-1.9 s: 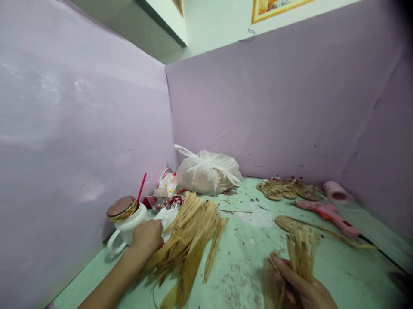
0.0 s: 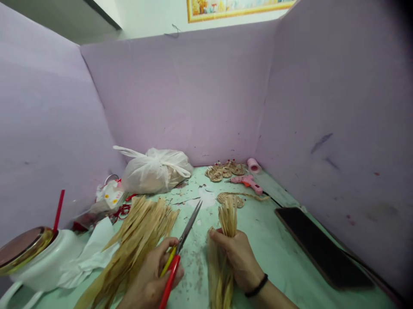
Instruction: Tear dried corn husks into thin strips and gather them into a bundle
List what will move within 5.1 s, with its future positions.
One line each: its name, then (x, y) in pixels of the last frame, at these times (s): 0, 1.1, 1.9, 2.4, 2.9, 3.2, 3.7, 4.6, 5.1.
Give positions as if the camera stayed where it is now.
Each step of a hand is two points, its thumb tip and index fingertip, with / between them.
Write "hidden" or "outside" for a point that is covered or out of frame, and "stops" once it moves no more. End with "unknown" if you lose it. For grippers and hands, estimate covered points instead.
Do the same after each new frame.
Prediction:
scissors with red and yellow handles: (177, 250) (180, 264) (120, 239) (85, 248) (93, 250) stops
bundle of thin corn husk strips: (227, 242) (226, 240) (228, 237) (223, 235) (223, 248) (225, 244) (242, 237) (220, 240) (220, 243)
narrow dried corn husk: (214, 266) (215, 266) (215, 261) (211, 262) (203, 276) (205, 279) (187, 246) (200, 256) (197, 261)
left hand: (182, 264)/(181, 245) (167, 280)/(176, 247) (130, 251)/(135, 233) (87, 257)/(94, 246) (169, 234)/(172, 231) (207, 232)/(213, 258) (183, 223)/(176, 230) (203, 243)/(197, 247) (202, 243)/(205, 245)
right hand: (211, 231)/(216, 239) (208, 240)/(212, 246) (208, 231)/(213, 239) (204, 233)/(210, 240) (208, 226)/(209, 239) (213, 223)/(218, 244) (237, 220)/(238, 227) (200, 236)/(206, 245) (199, 244)/(206, 248)

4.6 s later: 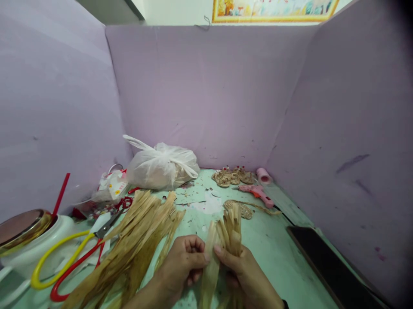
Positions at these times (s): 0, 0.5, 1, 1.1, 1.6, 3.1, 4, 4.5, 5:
bundle of thin corn husk strips: (234, 253) (233, 257) (227, 252) (226, 251) (272, 251) (233, 259) (229, 259) (231, 252) (238, 253)
narrow dried corn husk: (210, 268) (206, 273) (208, 272) (207, 272) (198, 245) (206, 270) (209, 269) hidden hidden
pale dried corn husk: (170, 237) (170, 237) (170, 237) (170, 237) (170, 237) (170, 237) (170, 237) (176, 222) (215, 268)
left hand: (215, 254)/(205, 256) (214, 253)/(214, 255) (216, 260)/(210, 265) (216, 259)/(208, 266) (199, 238)/(195, 237) (207, 247)/(200, 253) (216, 258)/(207, 268) (175, 232)/(173, 240) (215, 264)/(207, 263)
right hand: (213, 245)/(216, 255) (209, 253)/(216, 258) (211, 257)/(213, 264) (209, 256)/(207, 264) (261, 223)/(268, 229) (219, 241)/(218, 253) (206, 251)/(214, 258) (219, 238)/(222, 253) (221, 235)/(222, 240)

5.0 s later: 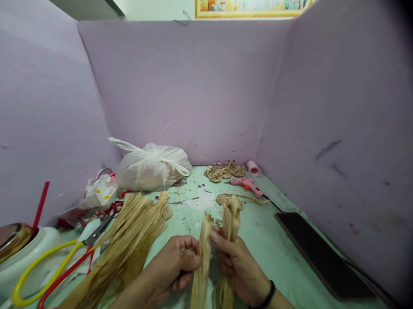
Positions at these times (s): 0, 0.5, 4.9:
bundle of thin corn husk strips: (228, 245) (229, 241) (232, 237)
pale dried corn husk: (202, 262) (206, 264) (212, 247)
left hand: (206, 258)/(200, 258) (180, 249)/(179, 259) (79, 249)/(85, 236)
right hand: (212, 230)/(214, 235) (208, 237)/(216, 265) (214, 234)/(212, 237)

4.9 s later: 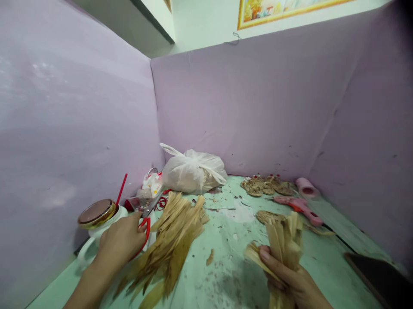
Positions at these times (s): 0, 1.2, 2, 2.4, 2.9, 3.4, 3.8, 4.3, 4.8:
scissors with red and yellow handles: (143, 221) (148, 235) stops
bundle of thin corn husk strips: (284, 259) (270, 274) (268, 275) (266, 275) (271, 277) (312, 272) (269, 275) (263, 271) (303, 273)
pale dried corn husk: (261, 262) (242, 284) (237, 275) (238, 281) (244, 274) (214, 243) (243, 279) (244, 276) (227, 265)
left hand: (143, 226)/(145, 217) (247, 253)/(240, 262) (246, 257)/(239, 263) (254, 273)/(251, 275) (249, 267)/(241, 269) (220, 228)/(214, 236) (247, 266)/(237, 273) (248, 263)/(242, 273) (235, 248)/(229, 252)
right hand: (262, 249)/(256, 252) (245, 258)/(248, 267) (243, 265)/(246, 267) (242, 271)/(249, 272) (253, 267)/(252, 264) (293, 255)/(285, 241) (241, 260)/(252, 272) (245, 261)/(247, 277) (277, 243)/(282, 251)

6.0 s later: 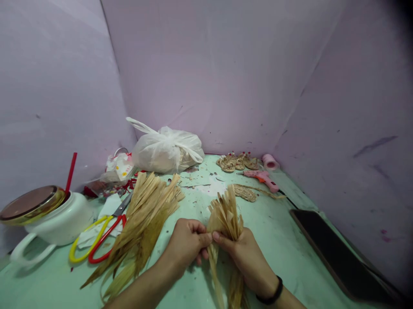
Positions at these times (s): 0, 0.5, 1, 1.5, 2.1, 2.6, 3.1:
bundle of thin corn husk strips: (232, 236) (228, 237) (255, 232) (238, 230) (241, 231) (249, 229) (237, 230)
pale dried corn husk: (213, 253) (212, 251) (192, 210) hidden hidden hidden hidden
wide yellowish corn husk: hidden hidden hidden hidden (168, 229) (225, 243) (217, 254)
left hand: (214, 236)/(207, 240) (213, 233)/(207, 238) (199, 211)/(199, 216) (170, 198)/(170, 200) (166, 193)/(169, 197) (223, 241)/(211, 243) (214, 223)/(207, 227)
right hand: (210, 233)/(213, 236) (214, 231)/(217, 240) (239, 210)/(238, 214) (226, 217)/(225, 223) (224, 216)/(222, 220) (229, 215)/(229, 216) (215, 231)/(217, 235)

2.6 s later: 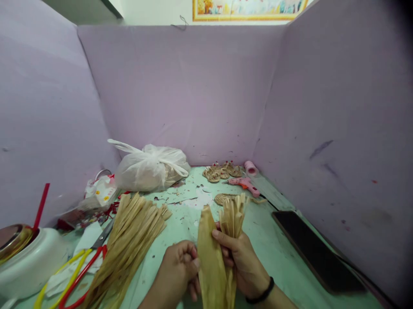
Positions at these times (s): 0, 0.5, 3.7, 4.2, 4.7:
scissors with red and yellow handles: (88, 256) (88, 256) (89, 236) (88, 255) (88, 255)
bundle of thin corn husk strips: (231, 240) (219, 244) hidden (213, 243) (221, 246)
wide yellowish corn husk: (210, 259) (202, 273) hidden (187, 262) (178, 265)
left hand: (208, 258)/(197, 262) (197, 240)/(192, 245) (92, 241)/(99, 233) (122, 228)/(122, 223) (187, 241)/(183, 245)
right hand: (211, 230)/(213, 230) (198, 249)/(202, 252) unknown

